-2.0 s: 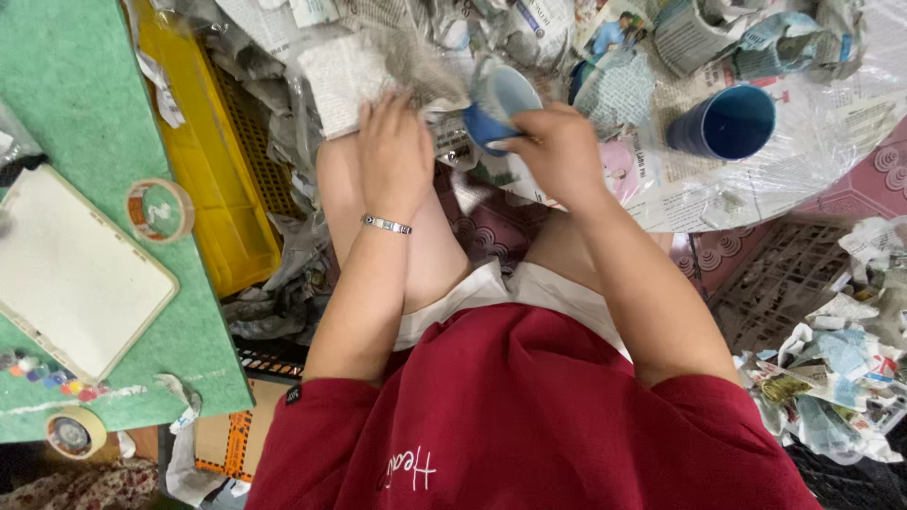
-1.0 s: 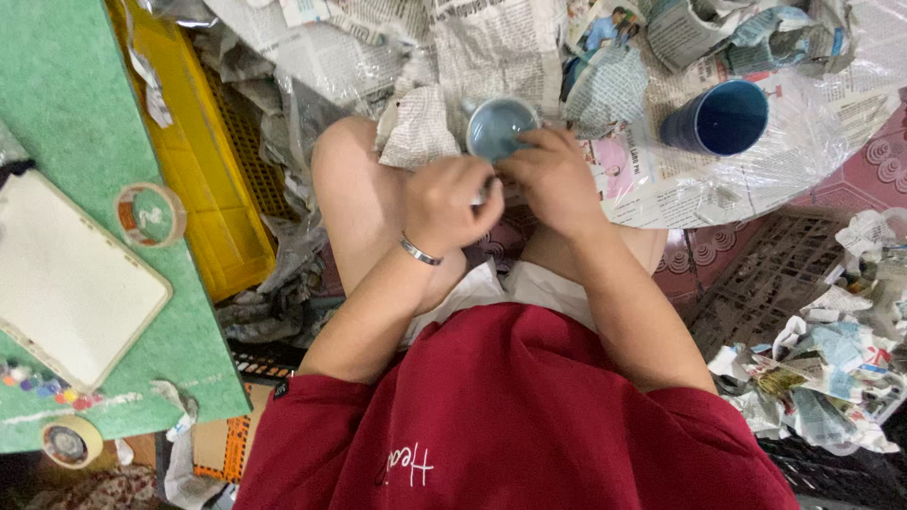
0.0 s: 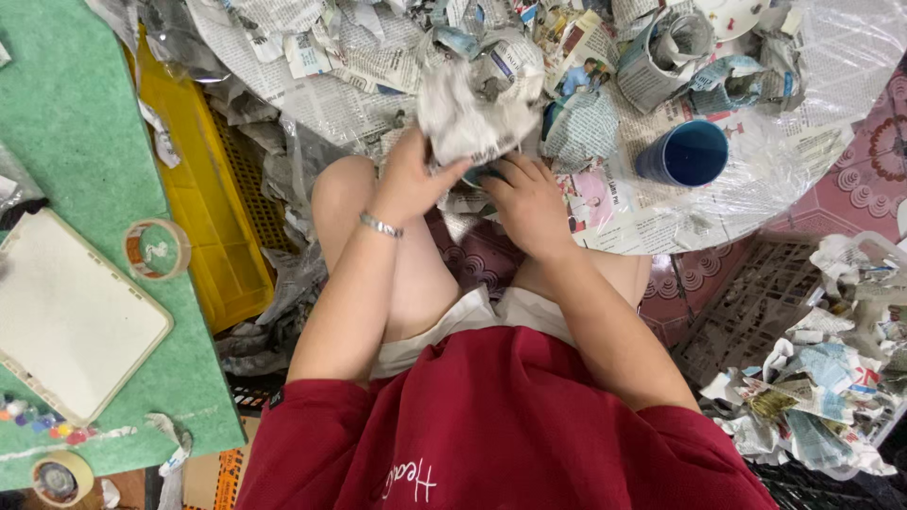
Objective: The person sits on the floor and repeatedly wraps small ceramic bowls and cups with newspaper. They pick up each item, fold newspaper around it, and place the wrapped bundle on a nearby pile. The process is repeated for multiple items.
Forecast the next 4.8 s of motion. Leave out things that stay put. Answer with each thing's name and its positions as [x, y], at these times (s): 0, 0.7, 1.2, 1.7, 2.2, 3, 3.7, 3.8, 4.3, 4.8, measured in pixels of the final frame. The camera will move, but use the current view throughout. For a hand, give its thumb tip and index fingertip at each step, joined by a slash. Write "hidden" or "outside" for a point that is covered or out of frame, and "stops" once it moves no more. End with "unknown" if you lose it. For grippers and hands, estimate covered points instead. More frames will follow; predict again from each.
newspaper wrapping sheet: [479, 116] [471, 143] [471, 149] [478, 158] [480, 159] [465, 165] [490, 166] [490, 160] [487, 165] [493, 160]
left hand: [465, 164]/[457, 128] [468, 193]/[475, 179] [458, 178]/[469, 165] [461, 177]/[482, 164] [469, 188]/[475, 191] [426, 166]/[418, 155] [488, 190]/[487, 179] [486, 189]/[487, 176] [443, 162]/[436, 126] [497, 202]/[468, 111]
right hand: [493, 197]/[485, 181] [507, 179]/[498, 187] [513, 178]/[499, 185] [520, 213]/[511, 210] [491, 225]/[500, 200] [483, 205]/[482, 185] [487, 224]/[499, 191] [486, 226]/[497, 184] [476, 207]/[487, 177] [502, 180]/[507, 186]

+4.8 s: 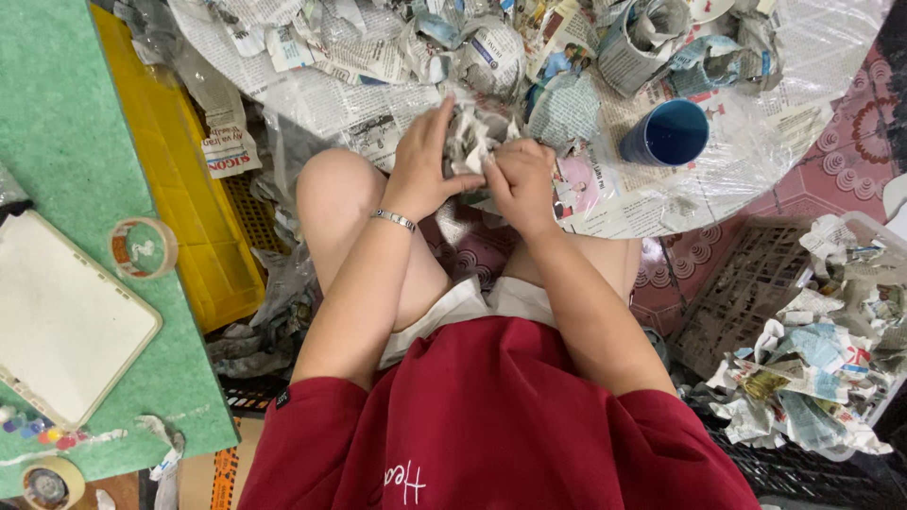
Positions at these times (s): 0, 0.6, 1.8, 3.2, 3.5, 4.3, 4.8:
newspaper wrapping sheet: [476, 146] [487, 164] [465, 192] [537, 231] [529, 232] [533, 254] [532, 274]
left hand: [482, 189]/[448, 97] [485, 207]/[476, 129] [457, 186]/[474, 142] [482, 186]/[522, 160] [468, 200]/[497, 177] [497, 219]/[525, 189] [530, 248]/[548, 227]
right hand: [486, 166]/[491, 172] [501, 198]/[501, 172] [464, 203]/[464, 164] [588, 235]/[580, 207] [591, 236]/[568, 208] [569, 287]/[549, 243] [569, 297]/[525, 275]

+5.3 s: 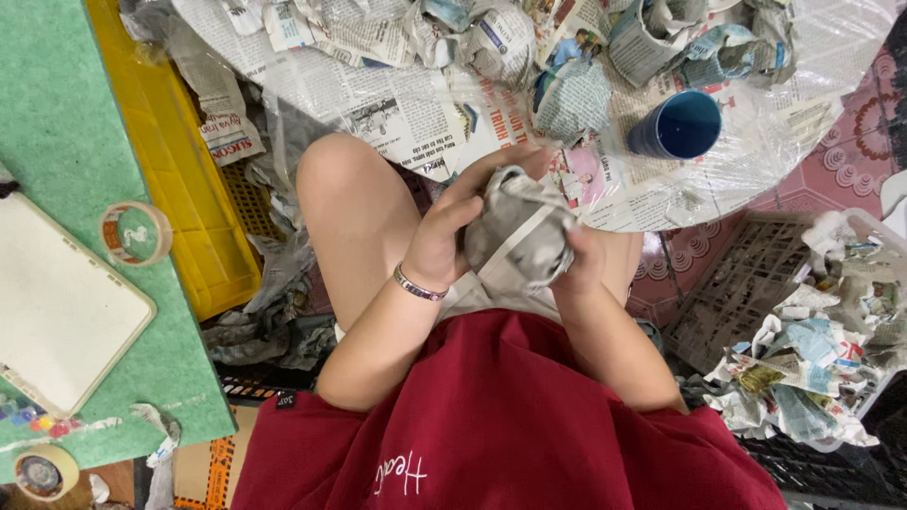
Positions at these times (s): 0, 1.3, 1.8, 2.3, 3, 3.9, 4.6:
newspaper wrapping sheet: [520, 231] [535, 186] [504, 183] [474, 213] [462, 167] [475, 169] [479, 166]
left hand: [480, 205]/[524, 149] [547, 241]/[507, 139] [523, 209]/[503, 149] [451, 154]/[478, 172] [422, 141]/[450, 138] [436, 139]/[435, 151] [431, 141]/[454, 145]
right hand: [574, 227]/[524, 183] [547, 201]/[568, 139] [534, 187]/[518, 163] [470, 261]/[484, 168] [472, 204]/[502, 155] [474, 205]/[511, 152] [501, 190]/[481, 163]

